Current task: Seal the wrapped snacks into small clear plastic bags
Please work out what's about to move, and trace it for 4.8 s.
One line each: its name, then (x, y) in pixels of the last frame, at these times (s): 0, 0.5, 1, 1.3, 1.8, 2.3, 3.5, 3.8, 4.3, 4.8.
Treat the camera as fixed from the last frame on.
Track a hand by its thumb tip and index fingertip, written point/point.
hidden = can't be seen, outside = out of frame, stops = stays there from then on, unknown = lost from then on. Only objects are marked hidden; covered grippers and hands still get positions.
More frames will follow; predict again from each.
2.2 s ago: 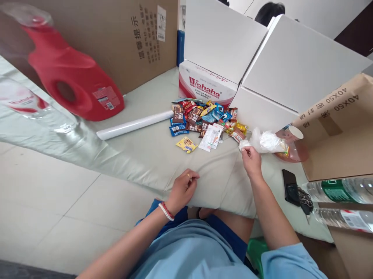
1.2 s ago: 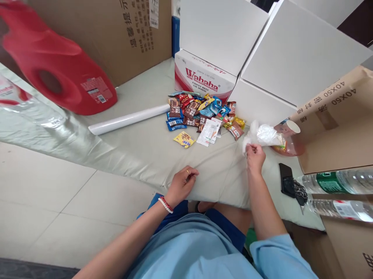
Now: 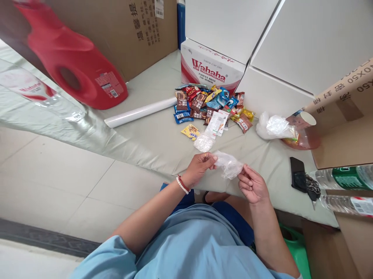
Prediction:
clear plastic bag: (228, 164) (224, 172) (225, 186) (221, 184) (216, 184) (220, 166) (215, 165) (219, 153) (212, 152) (209, 158)
left hand: (219, 157)/(214, 165) (211, 157)/(205, 172) (220, 176)/(218, 178) (216, 172)/(212, 180) (217, 166)/(215, 178) (198, 157)/(196, 161) (196, 151)/(196, 154) (201, 155)/(200, 161) (186, 147)/(185, 154) (191, 154)/(191, 159)
right hand: (243, 166)/(244, 171) (239, 174)/(237, 173) (234, 174)/(234, 180) (228, 175)/(227, 171) (228, 177)/(223, 178) (242, 180)/(239, 182) (248, 160)/(246, 160) (253, 152)/(250, 159) (222, 159)/(224, 163) (221, 152)/(224, 150)

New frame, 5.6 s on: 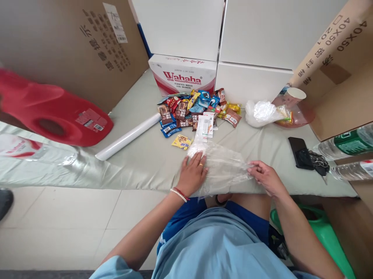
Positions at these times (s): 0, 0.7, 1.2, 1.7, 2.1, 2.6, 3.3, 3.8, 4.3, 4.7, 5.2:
clear plastic bag: (224, 168) (232, 176) (227, 175) (227, 175) (227, 175) (227, 175) (222, 174) (225, 162) (229, 162) (221, 165) (219, 167)
white snack sachets: (205, 127) (205, 127) (201, 127) (208, 124) (220, 165) (220, 163) (224, 165) (224, 165) (229, 165) (219, 166) (217, 168)
left hand: (207, 167)/(208, 156) (210, 184)/(206, 161) (209, 183)/(205, 162) (210, 182)/(203, 158) (210, 183)/(203, 158) (208, 180)/(202, 157) (181, 198)/(201, 185) (196, 155)/(194, 156) (216, 168)/(222, 162) (209, 170)/(218, 167) (201, 168)/(199, 168)
right hand: (247, 169)/(247, 165) (240, 154)/(240, 154) (202, 129)/(208, 132) (209, 122)/(215, 121) (224, 164)/(222, 161) (225, 168)/(221, 159) (240, 203)/(230, 179) (252, 159)/(250, 161) (226, 149)/(221, 146) (226, 171)/(219, 170) (228, 175)/(217, 177)

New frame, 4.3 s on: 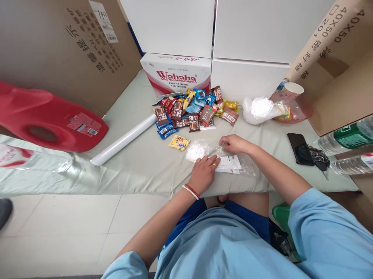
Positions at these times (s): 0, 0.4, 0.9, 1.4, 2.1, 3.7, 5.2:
clear plastic bag: (228, 160) (220, 165) (218, 167) (224, 163) (211, 162) hidden (286, 117)
clear plastic bag: (196, 151) (196, 151) (196, 151) (196, 151) (196, 151) (196, 151) (201, 167)
white snack sachets: (227, 164) (217, 165) (216, 168) (224, 163) (210, 163) hidden (286, 117)
left hand: (215, 168)/(221, 161) (207, 170)/(216, 166) (200, 169)/(198, 169) (223, 177)/(226, 170) (217, 177)/(225, 169) (194, 179)/(200, 175) (196, 169)/(194, 175)
right hand: (224, 147)/(219, 144) (224, 170)/(217, 170) (227, 174)/(216, 176) (238, 160)/(231, 155) (221, 161)/(217, 164) unknown

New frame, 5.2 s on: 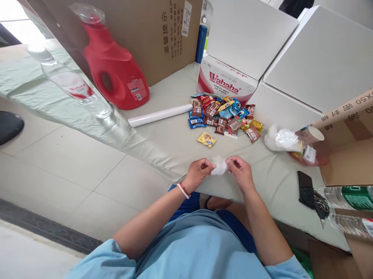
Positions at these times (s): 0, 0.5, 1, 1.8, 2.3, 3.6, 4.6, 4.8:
clear plastic bag: (219, 166) (216, 167) (228, 169) (230, 178) (232, 170) (238, 177) (243, 185) (235, 175)
left hand: (217, 165)/(211, 170) (220, 168)/(216, 170) (210, 168)/(206, 168) (220, 178)/(225, 164) (206, 170)/(207, 168) (209, 158)/(211, 160) (215, 167)/(214, 168) (226, 174)/(220, 166)
right hand: (228, 161)/(227, 161) (225, 168)/(223, 166) (246, 173)/(245, 175) (237, 181)/(237, 172) (248, 174)/(245, 175) (264, 182)/(265, 183) (250, 165)/(249, 171) (247, 164)/(244, 168)

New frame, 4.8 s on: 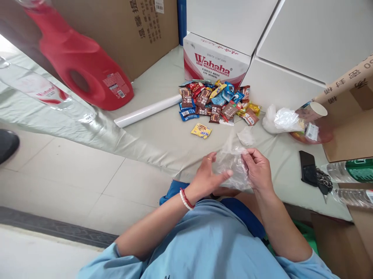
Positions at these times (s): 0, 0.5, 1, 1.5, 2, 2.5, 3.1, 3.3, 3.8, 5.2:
clear plastic bag: (232, 164) (224, 164) (218, 155) (215, 158) (210, 157) (215, 155) (224, 161) (227, 160) (217, 158) (226, 161)
left hand: (223, 164)/(217, 157) (211, 150)/(205, 151) (199, 138)/(198, 150) (190, 135)/(185, 146) (201, 136)/(205, 143) (186, 156)/(184, 146) (202, 139)/(200, 148) (203, 135)/(205, 141) (197, 135)/(199, 142) (209, 143)/(211, 142)
right hand: (243, 151)/(241, 156) (249, 157)/(247, 159) (225, 167)/(223, 165) (245, 165)/(243, 164) (219, 161)/(213, 153) (230, 173)/(221, 175) (256, 181)/(247, 181) (254, 172)/(250, 165) (240, 183)/(231, 180) (204, 200)/(200, 191)

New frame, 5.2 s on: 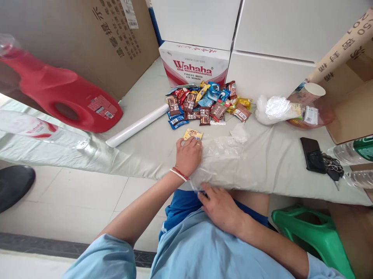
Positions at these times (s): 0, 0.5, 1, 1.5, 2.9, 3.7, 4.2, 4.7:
clear plastic bag: (221, 163) (214, 168) (214, 168) (214, 168) (214, 168) (214, 168) (211, 164) (215, 157)
dark brown snack packets: (205, 116) (205, 116) (205, 116) (197, 113) (218, 154) (214, 165) stops
left hand: (201, 148)/(204, 146) (205, 162)/(202, 148) (204, 166)/(200, 149) (203, 166)/(200, 149) (206, 171)/(201, 148) (174, 185)/(196, 174) (186, 172)/(189, 174) (195, 164)/(202, 160)
right hand: (204, 207)/(199, 198) (226, 193)/(218, 181) (200, 120)/(209, 115) (200, 119)/(198, 110) (220, 162)/(215, 150) (219, 187)/(213, 162) (239, 177)/(235, 177) (219, 143)/(217, 133)

